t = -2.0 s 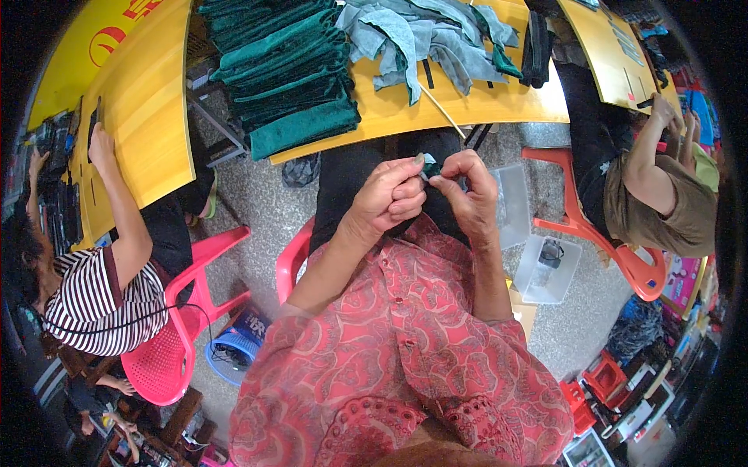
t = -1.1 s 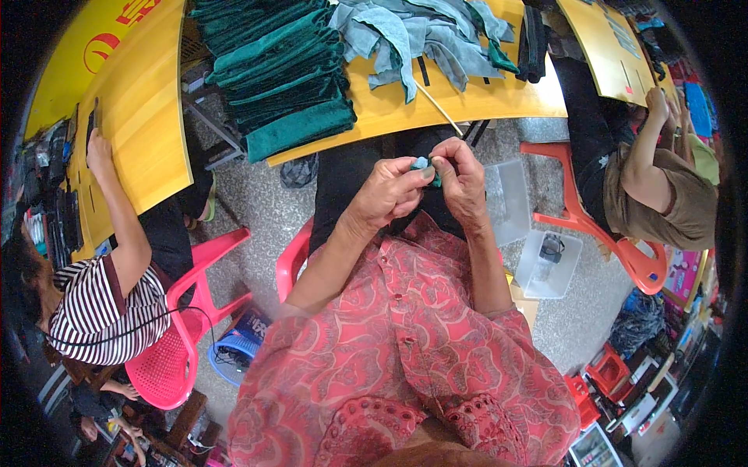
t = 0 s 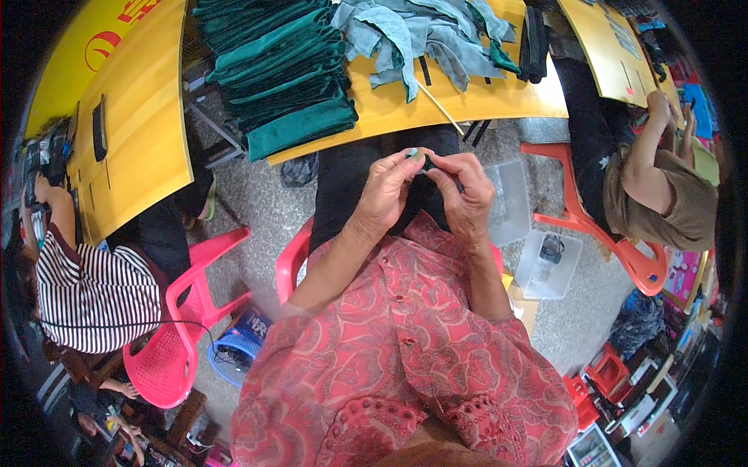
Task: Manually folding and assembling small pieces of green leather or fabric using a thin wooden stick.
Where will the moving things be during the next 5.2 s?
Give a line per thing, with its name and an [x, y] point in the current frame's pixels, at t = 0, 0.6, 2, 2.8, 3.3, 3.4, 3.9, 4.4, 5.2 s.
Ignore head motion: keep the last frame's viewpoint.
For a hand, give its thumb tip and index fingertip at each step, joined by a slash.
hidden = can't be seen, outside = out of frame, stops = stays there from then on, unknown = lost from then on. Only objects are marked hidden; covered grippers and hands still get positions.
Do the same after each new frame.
dark green velvet strip: [424, 162] [425, 160] [422, 161] [431, 134] [422, 134] [423, 132] [427, 126] [425, 132] [411, 126]
left hand: [417, 158]/[429, 152] [412, 155]/[428, 154] [434, 174]/[429, 162] [429, 149]/[423, 137] [417, 141]/[418, 137] [415, 139]/[413, 133] [414, 129]/[420, 128] [413, 135]/[408, 129] [403, 127]/[402, 120]
right hand: [434, 174]/[439, 162] [433, 170]/[443, 165] [444, 166]/[452, 160] [440, 140]/[451, 138] [424, 143]/[436, 137] [425, 142]/[438, 137] [438, 131]/[441, 117] [438, 135]/[438, 125] [424, 134]/[425, 121]

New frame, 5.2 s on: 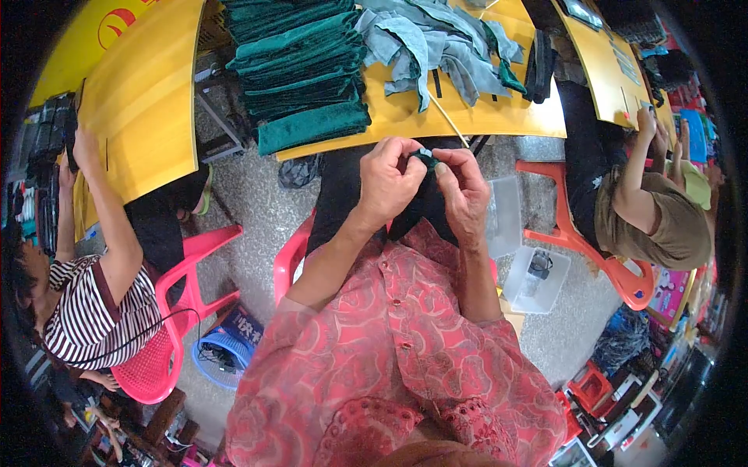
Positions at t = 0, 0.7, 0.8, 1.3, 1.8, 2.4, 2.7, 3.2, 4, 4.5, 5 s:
dark green velvet strip: [425, 159] [434, 169] [432, 166] [435, 186] [445, 185] [458, 156] [423, 159] [423, 169] [440, 159] [435, 159] [406, 166]
left hand: [417, 158]/[416, 151] [427, 169]/[432, 156] [423, 166]/[428, 154] [423, 184]/[440, 170] [418, 189]/[416, 179] [407, 154]/[407, 146] [379, 134]/[377, 126] [421, 168]/[413, 152] [436, 172]/[424, 166] [436, 174]/[429, 145] [401, 136]/[421, 148]
right hand: [437, 168]/[439, 155] [444, 178]/[447, 168] [442, 180]/[445, 171] [454, 186]/[459, 181] [485, 169]/[482, 166] [520, 160]/[520, 151] [479, 182]/[482, 173] [433, 168]/[434, 150] [467, 144]/[460, 144] [450, 160]/[446, 154] [463, 135]/[467, 125]

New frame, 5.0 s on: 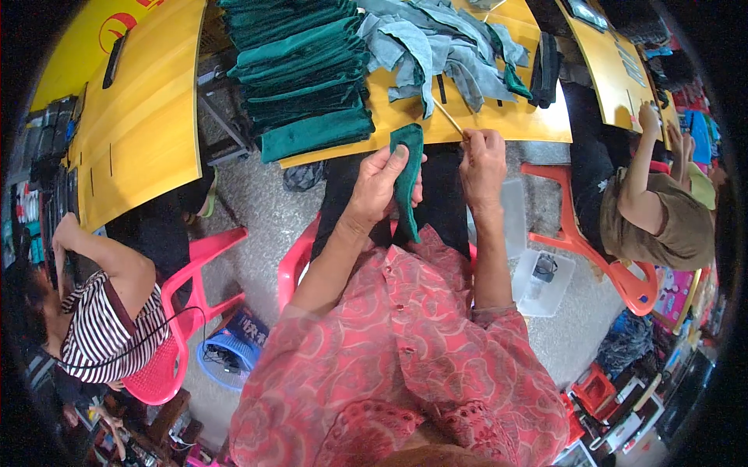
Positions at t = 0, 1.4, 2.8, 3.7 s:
dark green velvet strip: [407, 177] [379, 163] [424, 187] [423, 183]
thin wooden stick: [450, 119] [410, 190] [443, 197] [439, 197]
left hand: [401, 148]/[421, 159] [357, 128]/[382, 145] [423, 174]/[434, 162] [421, 166]/[419, 179]
right hand: [464, 143]/[468, 133] [437, 218]/[432, 202] [450, 209]/[446, 202] [442, 207]/[436, 204]

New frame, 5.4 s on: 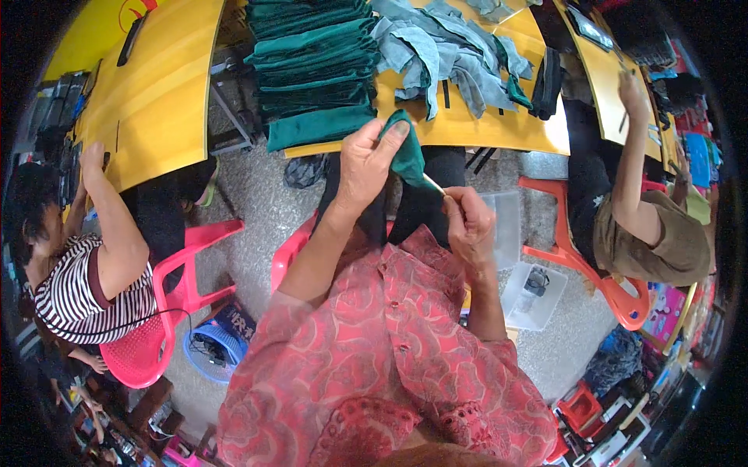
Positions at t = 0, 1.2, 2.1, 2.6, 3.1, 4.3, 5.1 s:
dark green velvet strip: [407, 158] [442, 175] [398, 159] [414, 189] [325, 149] [312, 122] [315, 120]
thin wooden stick: [434, 184] [450, 188] [444, 194] [454, 138] [417, 96] [378, 83] [407, 78]
left hand: [404, 128]/[409, 135] [431, 153]/[436, 150] [387, 120]/[390, 120] [418, 174]/[417, 164] [288, 160]/[288, 159] [277, 122]/[271, 127] [292, 123]/[267, 107]
right hand: [451, 197]/[448, 194] [459, 186]/[448, 190] [451, 209]/[451, 213] [433, 168]/[432, 162] [390, 119]/[388, 122] [363, 109]/[367, 113] [386, 99]/[399, 96]

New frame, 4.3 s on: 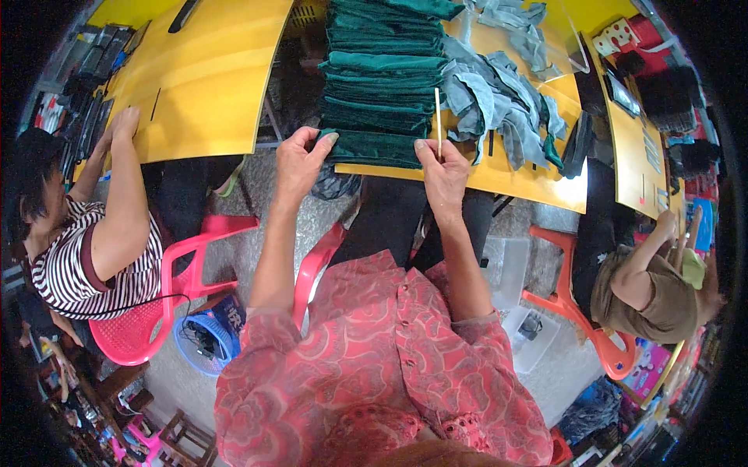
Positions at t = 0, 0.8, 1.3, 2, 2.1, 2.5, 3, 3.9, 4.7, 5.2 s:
thin wooden stick: [438, 123] [468, 125] [532, 129] [535, 160] [529, 163] [520, 174] [518, 177] [513, 179] [505, 181] [508, 185]
light blue-grey inside-out fabric strip: [480, 99] [480, 99] [499, 130] [499, 162] [499, 167] [478, 180] [478, 190] [472, 200] [467, 203] [463, 204]
left hand: [335, 137]/[326, 140] [351, 143]/[330, 121] [447, 180]/[441, 166] [487, 184]/[486, 156] [488, 184]/[487, 161] [475, 184]/[476, 167] [472, 192]/[476, 180] [465, 206]/[466, 200] [461, 202]/[460, 194] [455, 200]/[456, 196]
right hand: [420, 145]/[422, 148] [444, 140]/[456, 140] [503, 136]/[500, 136] [507, 167]/[503, 166] [501, 174]/[498, 172] [488, 189]/[488, 181] [491, 193]/[486, 194] [484, 197]/[478, 198] [477, 199]/[471, 201] [476, 201]/[471, 206]

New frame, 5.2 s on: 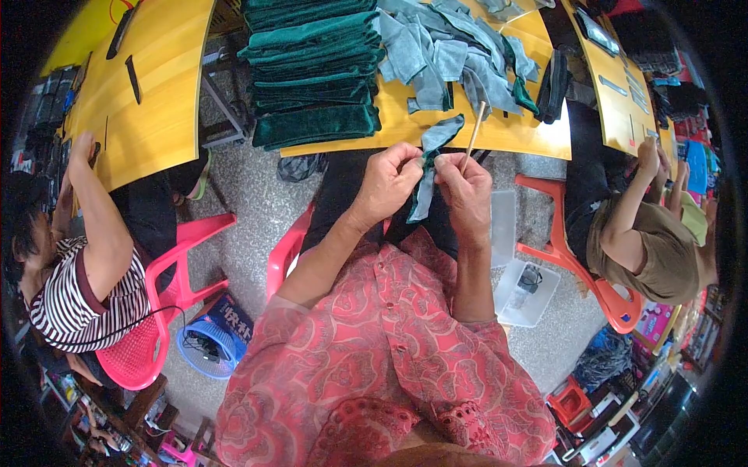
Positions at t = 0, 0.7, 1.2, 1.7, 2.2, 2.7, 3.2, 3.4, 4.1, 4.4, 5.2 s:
thin wooden stick: [473, 137] [463, 145] [425, 157] [439, 159] [458, 132] [457, 124] [463, 138] stops
light blue-grey inside-out fabric strip: [427, 165] [426, 162] [416, 162] [416, 146] [416, 148] [420, 154] [426, 152] stops
left hand: [418, 162]/[420, 157] [423, 162]/[421, 163] [414, 157]/[422, 151] [410, 151]/[410, 142] [406, 154]/[409, 143] [417, 160]/[417, 150] [422, 159]/[415, 154] [418, 158]/[416, 148] stops
right hand: [441, 160]/[437, 165] [435, 164]/[433, 168] [420, 169]/[426, 172] [419, 172]/[421, 175] [465, 151]/[469, 150] [454, 130]/[460, 125] [437, 160]/[435, 157] [434, 167]/[436, 163] [430, 173]/[436, 172] [423, 177]/[429, 178] [424, 171]/[430, 176]

